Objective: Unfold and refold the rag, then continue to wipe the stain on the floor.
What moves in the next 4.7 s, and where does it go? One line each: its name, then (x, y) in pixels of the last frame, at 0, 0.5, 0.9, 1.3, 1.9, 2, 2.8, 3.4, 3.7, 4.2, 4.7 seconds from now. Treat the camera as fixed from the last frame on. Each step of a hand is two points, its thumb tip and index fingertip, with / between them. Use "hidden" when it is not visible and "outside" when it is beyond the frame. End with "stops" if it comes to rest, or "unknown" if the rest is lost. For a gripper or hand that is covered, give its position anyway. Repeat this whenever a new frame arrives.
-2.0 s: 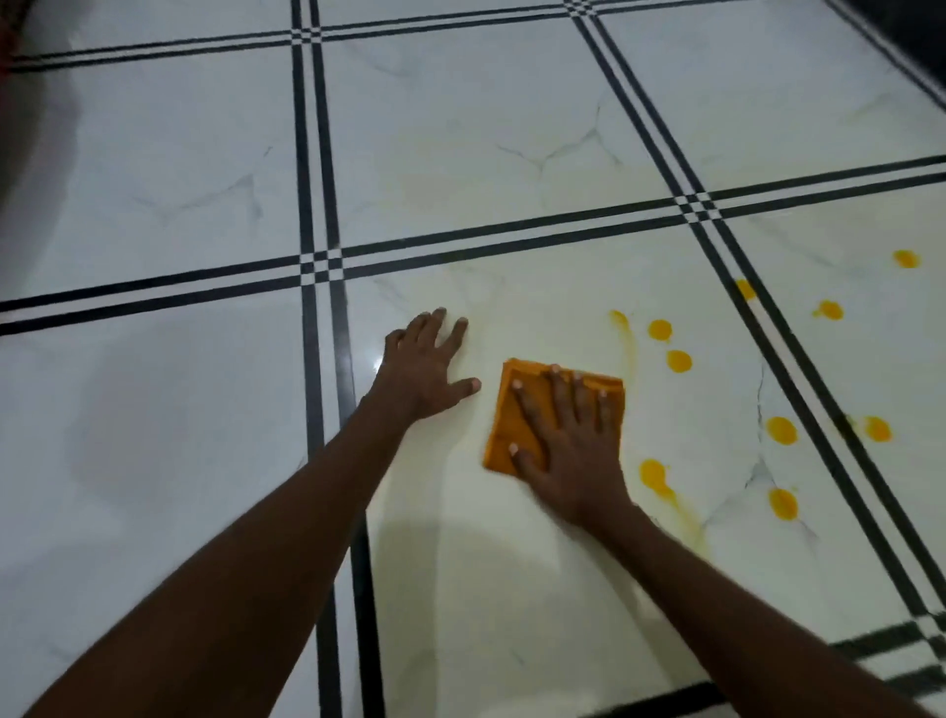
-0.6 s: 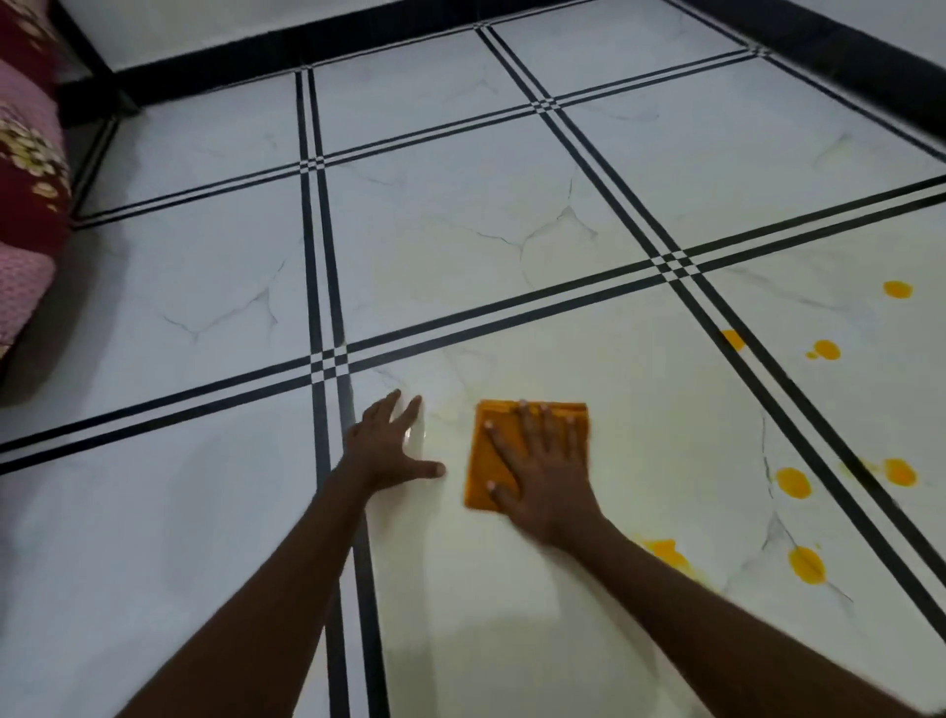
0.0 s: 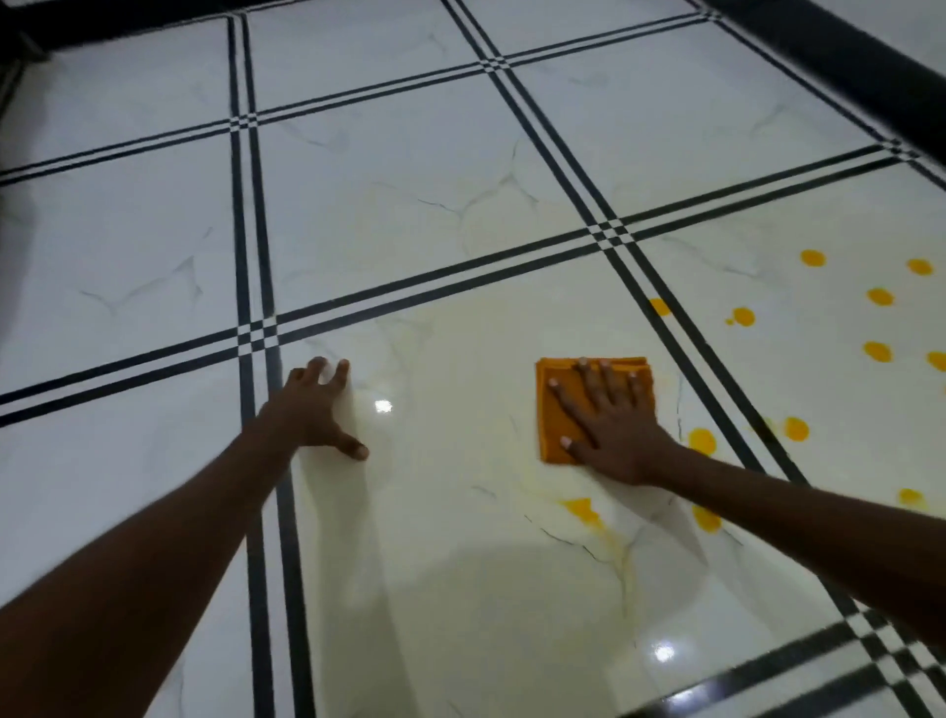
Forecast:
orange cloth rag: (594, 410) (652, 415) (690, 409) (635, 408) (688, 520) (677, 470) (652, 550) (787, 426) (734, 471) (755, 472) (744, 468)
left hand: (365, 452)/(343, 357) (488, 430)/(457, 370) (485, 431)/(456, 370) (473, 436)/(455, 383) (514, 497)/(486, 432) (512, 493)/(484, 432) (550, 479)/(534, 421) (590, 488)/(561, 430) (621, 492)/(584, 426) (621, 503)/(589, 426) (614, 505)/(591, 424)
right hand: (563, 442)/(558, 379) (611, 430)/(624, 380) (660, 413)/(665, 369) (603, 422)/(604, 377) (653, 535)/(645, 473) (637, 486)/(639, 430) (627, 573)/(616, 507) (752, 434)/(764, 389) (689, 482)/(702, 425) (734, 460)/(724, 416) (808, 470)/(808, 488)

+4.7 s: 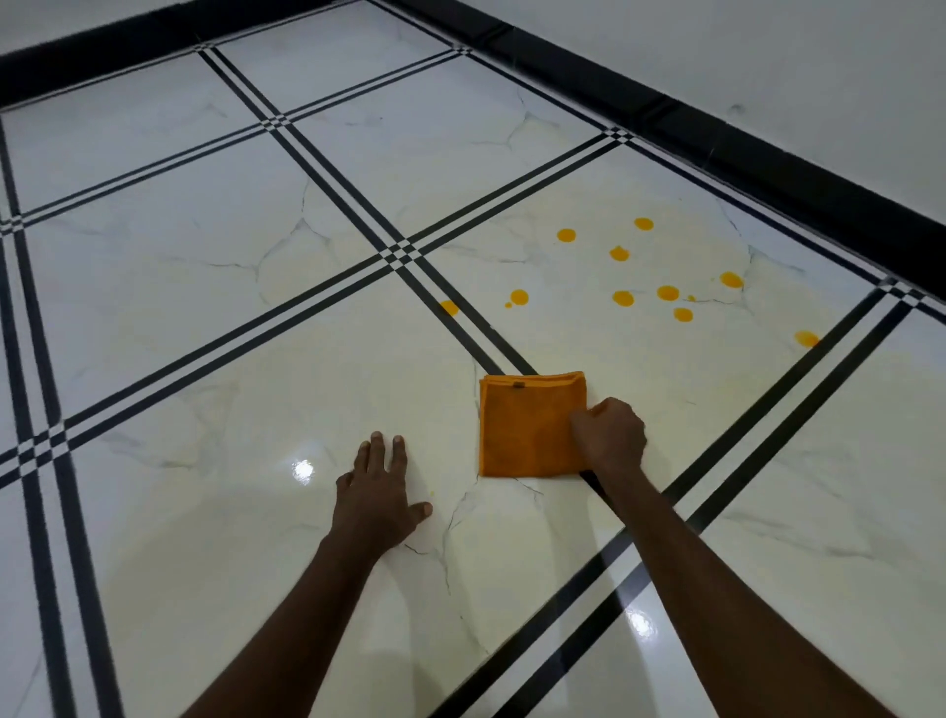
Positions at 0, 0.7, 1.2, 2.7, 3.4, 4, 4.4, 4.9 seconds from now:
orange cloth rag: (535, 425) (610, 419) (606, 411) (641, 399) (460, 376) (453, 345) (582, 335) (588, 292)
left hand: (431, 496)/(395, 429) (403, 500)/(389, 437) (419, 506)/(398, 437) (461, 426)/(441, 358) (389, 412)/(360, 325) (388, 408)/(352, 322) (444, 356)/(423, 285) (461, 328)/(462, 268)
right hand: (577, 410)/(586, 425) (568, 407)/(569, 409) (566, 402)/(577, 381) (605, 400)/(643, 367) (426, 386)/(448, 342) (430, 368)/(432, 324) (545, 338)/(575, 308) (555, 297)/(583, 270)

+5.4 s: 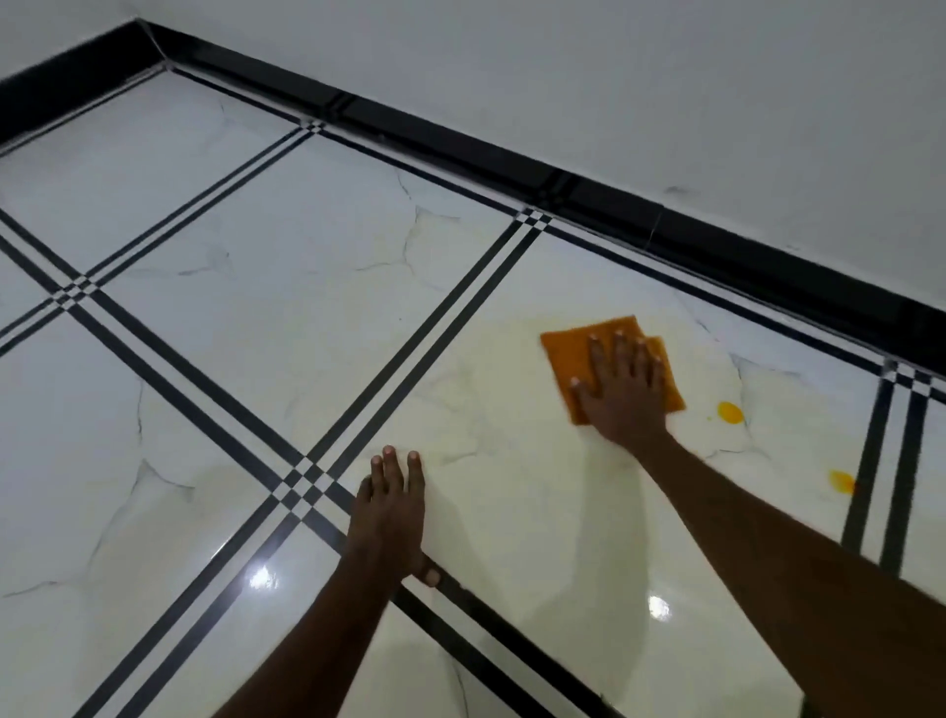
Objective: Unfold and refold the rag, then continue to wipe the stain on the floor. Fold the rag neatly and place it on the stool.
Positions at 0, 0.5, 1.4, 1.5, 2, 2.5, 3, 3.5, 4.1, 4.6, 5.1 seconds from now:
orange cloth rag: (612, 370) (610, 393) (818, 445) (870, 506) (877, 549) (822, 556) (796, 628) (700, 552) (623, 468) (543, 333) hidden
left hand: (440, 573)/(409, 449) (448, 545)/(413, 431) (593, 535)/(576, 433) (598, 537)/(579, 435) (585, 542)/(573, 437) (615, 556)/(589, 446) (599, 548)/(574, 441) (495, 558)/(452, 455) (492, 544)/(456, 453) (510, 279)/(503, 329) unknown
right hand: (575, 382)/(597, 346) (574, 400)/(603, 362) (773, 434)/(821, 408) (825, 490)/(888, 472) (824, 523)/(889, 509) (766, 527)/(837, 513) (732, 594)/(811, 574) (644, 530)/(711, 503) (560, 465)/(625, 428) (540, 271)/(543, 315) unknown

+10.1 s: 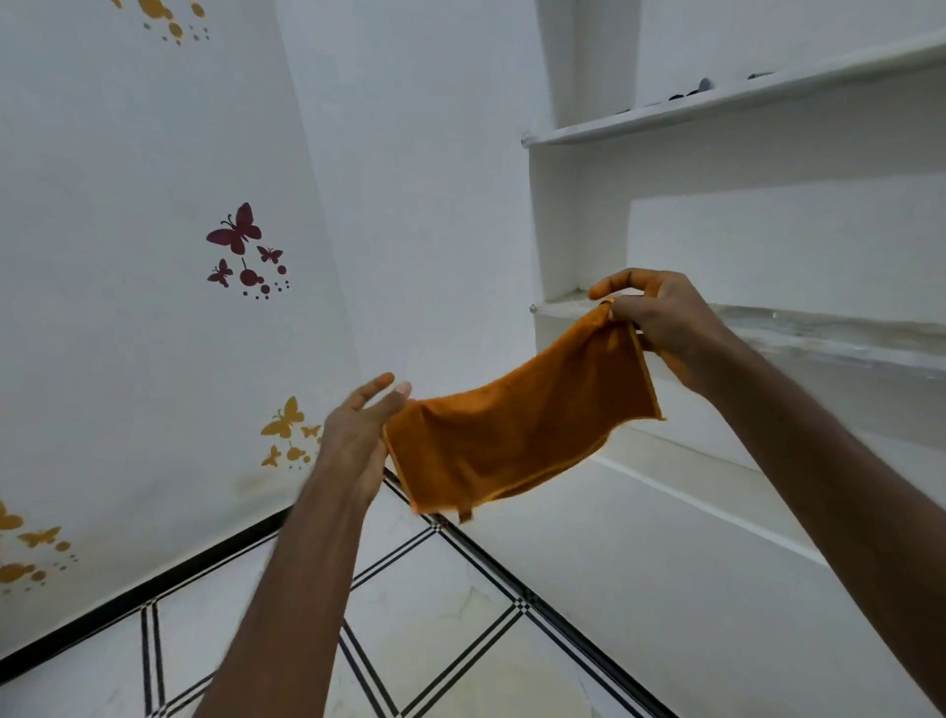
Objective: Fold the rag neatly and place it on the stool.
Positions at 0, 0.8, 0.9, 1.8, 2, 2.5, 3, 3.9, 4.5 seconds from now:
orange cloth rag: (520, 425) (512, 401) (509, 401) (479, 508) (497, 552) outside hidden hidden hidden
left hand: (409, 391)/(399, 384) (406, 359)/(403, 343) (397, 362)/(395, 346) (484, 396)/(488, 437) (507, 463)/(503, 455) outside unknown
right hand: (613, 310)/(593, 300) (624, 333)/(627, 333) (627, 342)/(633, 335) (503, 362)/(493, 419) (619, 371)/(541, 432) outside unknown

